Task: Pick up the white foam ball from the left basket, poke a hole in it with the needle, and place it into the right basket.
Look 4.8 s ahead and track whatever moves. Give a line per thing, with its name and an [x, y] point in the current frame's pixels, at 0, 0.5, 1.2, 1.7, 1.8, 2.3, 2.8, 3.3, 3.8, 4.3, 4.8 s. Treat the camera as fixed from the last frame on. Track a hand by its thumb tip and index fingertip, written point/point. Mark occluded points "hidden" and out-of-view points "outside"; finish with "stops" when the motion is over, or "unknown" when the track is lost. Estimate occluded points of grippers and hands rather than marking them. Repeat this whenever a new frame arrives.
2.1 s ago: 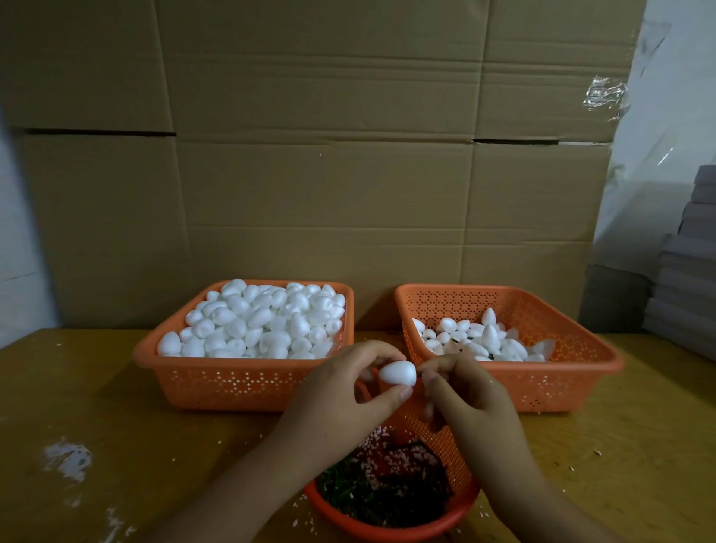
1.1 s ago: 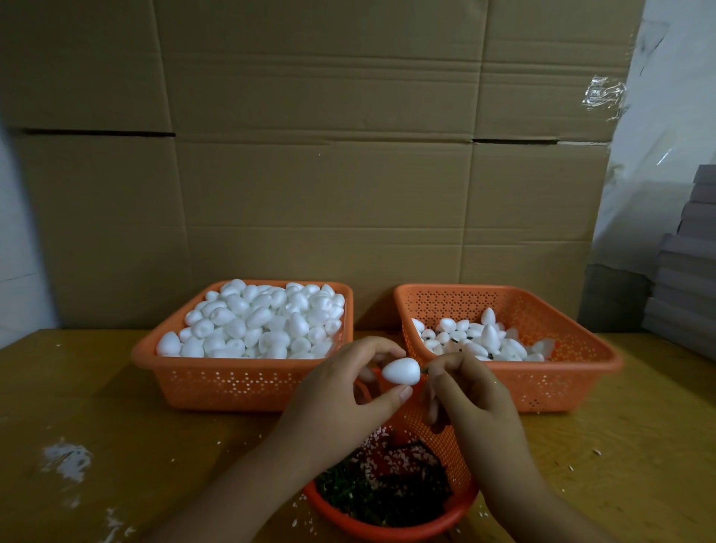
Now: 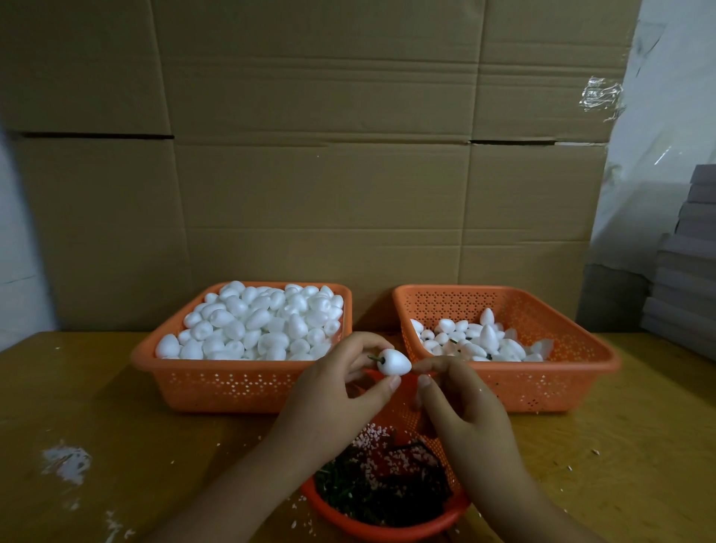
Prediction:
white foam ball: hidden hidden hidden hidden hidden hidden hidden hidden hidden [272, 336] [394, 369]
green needle-like stem: [376, 358] [386, 360] [400, 361] [404, 365] [405, 366] [409, 369] hidden hidden hidden hidden hidden
round red basket: [389, 459] [389, 459] [389, 459] [389, 459] [389, 459] [389, 459] [389, 459] [389, 459] [391, 450] [393, 468] [386, 476]
left hand: [399, 381]/[397, 355] [404, 384]/[402, 360] [401, 385]/[400, 358] [396, 384]/[394, 355] [398, 386]/[395, 358] [399, 386]/[400, 355] [414, 389]/[422, 348] [311, 340]/[300, 346] [308, 338]/[284, 372] [304, 331]/[286, 336] [393, 363]/[404, 361]
right hand: [417, 380]/[406, 373] [415, 386]/[397, 364] [415, 395]/[397, 366] [409, 394]/[407, 366] [411, 393]/[404, 364] [409, 390]/[404, 345] [423, 366]/[414, 368] [490, 341]/[490, 313] [345, 493]/[321, 463] [340, 502]/[314, 485] [366, 473]/[339, 446]

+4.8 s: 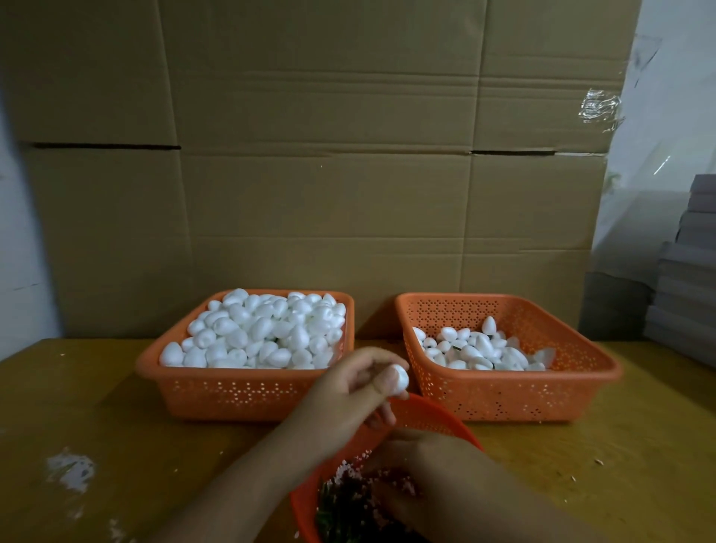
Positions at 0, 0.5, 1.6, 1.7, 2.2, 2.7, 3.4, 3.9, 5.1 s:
white foam ball: [397, 378] [392, 382] [392, 399] [392, 397] [389, 389] [386, 381] [387, 377] [384, 374] [383, 372]
left hand: [396, 372]/[407, 370] [389, 376]/[401, 368] [425, 411]/[417, 389] [421, 409]/[421, 381] [398, 380]/[418, 367] [400, 394]/[403, 369] [396, 387]/[402, 347] [391, 388]/[394, 360] [407, 385]/[401, 362]

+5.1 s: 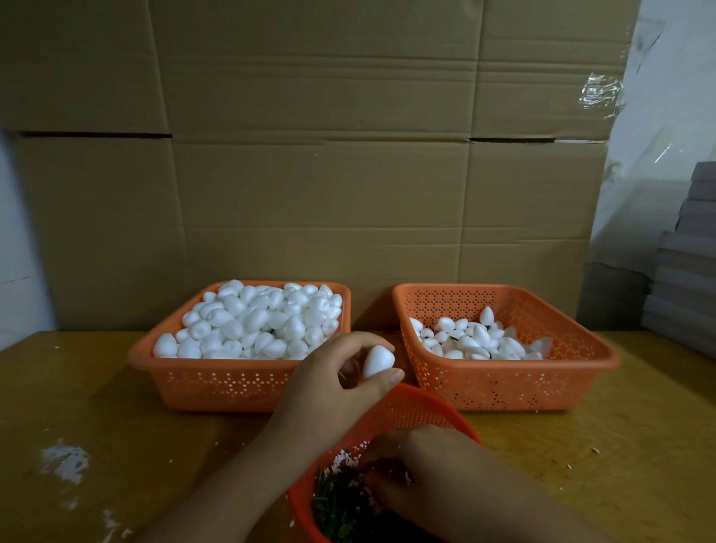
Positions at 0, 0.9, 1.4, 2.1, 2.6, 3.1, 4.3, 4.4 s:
white foam ball: [378, 362] [369, 359] [368, 355] [357, 339] [341, 339] [360, 345] [375, 340] [379, 343]
left hand: [402, 374]/[396, 351] [380, 371]/[402, 342] [385, 364]/[394, 343] [369, 324]/[387, 357] [348, 334]/[384, 350] [378, 354]/[381, 328] [371, 338]/[387, 332] [374, 340]/[391, 337]
right hand: [365, 472]/[339, 448] [363, 473]/[337, 445] [367, 472]/[338, 448] [363, 471]/[339, 446] [359, 484]/[337, 448] [360, 501]/[340, 471] [397, 386]/[398, 394] [399, 386]/[401, 395]

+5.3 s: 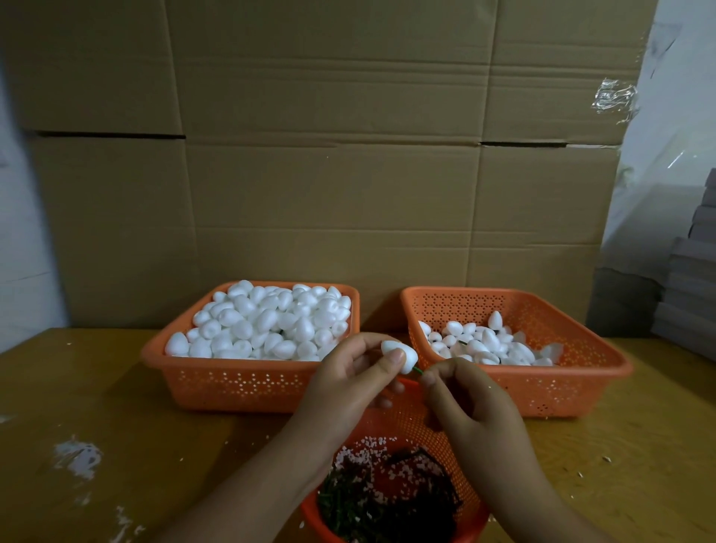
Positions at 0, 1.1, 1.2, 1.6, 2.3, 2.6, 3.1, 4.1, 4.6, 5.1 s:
white foam ball: [399, 356] [406, 362] [405, 361] [404, 359] [422, 367] [430, 361] [430, 360] [422, 366] stops
green needle-like stem: [420, 371] [428, 366] [428, 364] [427, 361] hidden hidden hidden [400, 364] stops
left hand: [404, 355]/[407, 349] [416, 369]/[414, 348] [418, 366]/[416, 347] [411, 369]/[413, 349] [423, 387]/[427, 351] [427, 384]/[430, 370] [421, 380]/[426, 377] [391, 360]/[402, 360] [392, 358]/[403, 355] [392, 354]/[396, 363]
right hand: [420, 376]/[418, 394] [430, 364]/[427, 381] [431, 364]/[424, 375] [428, 369]/[422, 368] [414, 369]/[415, 366] [430, 358]/[422, 363] [430, 359]/[425, 362] [422, 367]/[420, 354] [426, 366]/[419, 357] [419, 378]/[418, 357]

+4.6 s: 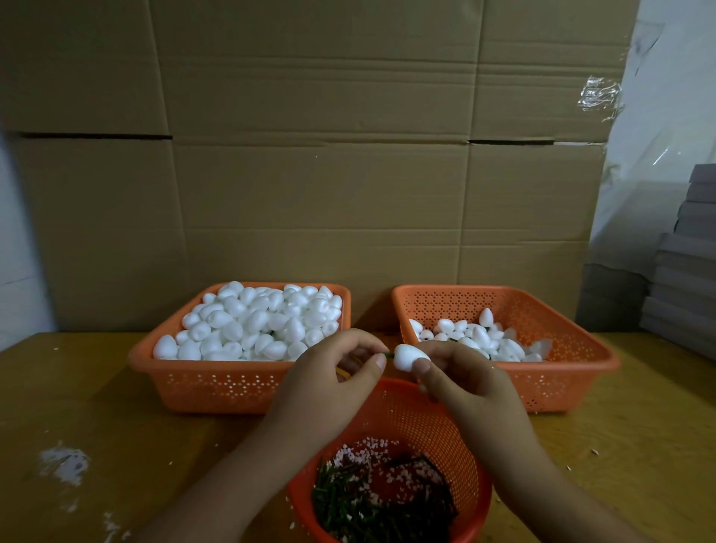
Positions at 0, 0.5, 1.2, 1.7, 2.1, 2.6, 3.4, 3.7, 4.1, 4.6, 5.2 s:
white foam ball: [411, 358] [410, 361] [406, 360] [428, 339] hidden hidden hidden hidden hidden hidden hidden
white foam ball: hidden hidden hidden hidden hidden hidden hidden hidden [413, 352] [390, 388] [389, 382]
left hand: [382, 357]/[392, 354] [381, 353]/[385, 362] [396, 375]/[401, 369] [388, 369]/[400, 367] [320, 332]/[317, 327] [313, 338]/[298, 368] [314, 346]/[303, 367] [314, 338]/[312, 333] [417, 351]/[435, 334] [402, 396]/[393, 374] [397, 361]/[395, 379]
right hand: [414, 364]/[407, 356] [408, 376]/[407, 355] [413, 367]/[417, 326] [424, 354]/[426, 334] [496, 353]/[495, 323] [364, 487]/[337, 440] [366, 497]/[339, 451] [366, 499]/[341, 452] [370, 497]/[344, 457] [369, 493]/[346, 470] [370, 498]/[347, 478]

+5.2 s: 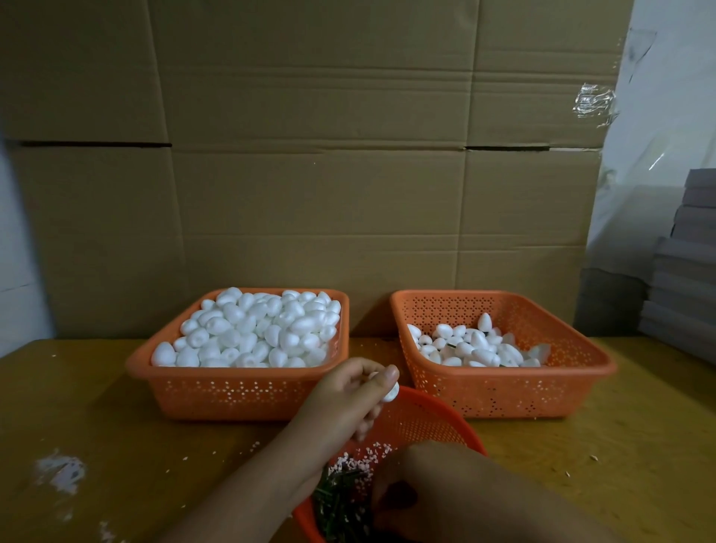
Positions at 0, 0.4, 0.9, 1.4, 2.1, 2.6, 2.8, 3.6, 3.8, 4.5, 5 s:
white foam ball: [387, 389] [377, 378] [377, 369] [382, 362] [387, 372] [384, 370] [373, 367] [385, 363] [387, 365] [375, 359] [369, 353]
left hand: [395, 367]/[393, 385] [390, 378]/[385, 360] [378, 353]/[387, 360] [384, 380]/[385, 353] [393, 352]/[400, 366] [390, 352]/[392, 358] [397, 380]/[389, 353] [398, 376]/[399, 349] [400, 378]/[402, 352] [389, 371]/[387, 349] [384, 357]/[381, 324]
right hand: [368, 506]/[345, 485] [373, 461]/[370, 451] [371, 484]/[358, 465] [373, 490]/[351, 470] [372, 488]/[351, 471] stops

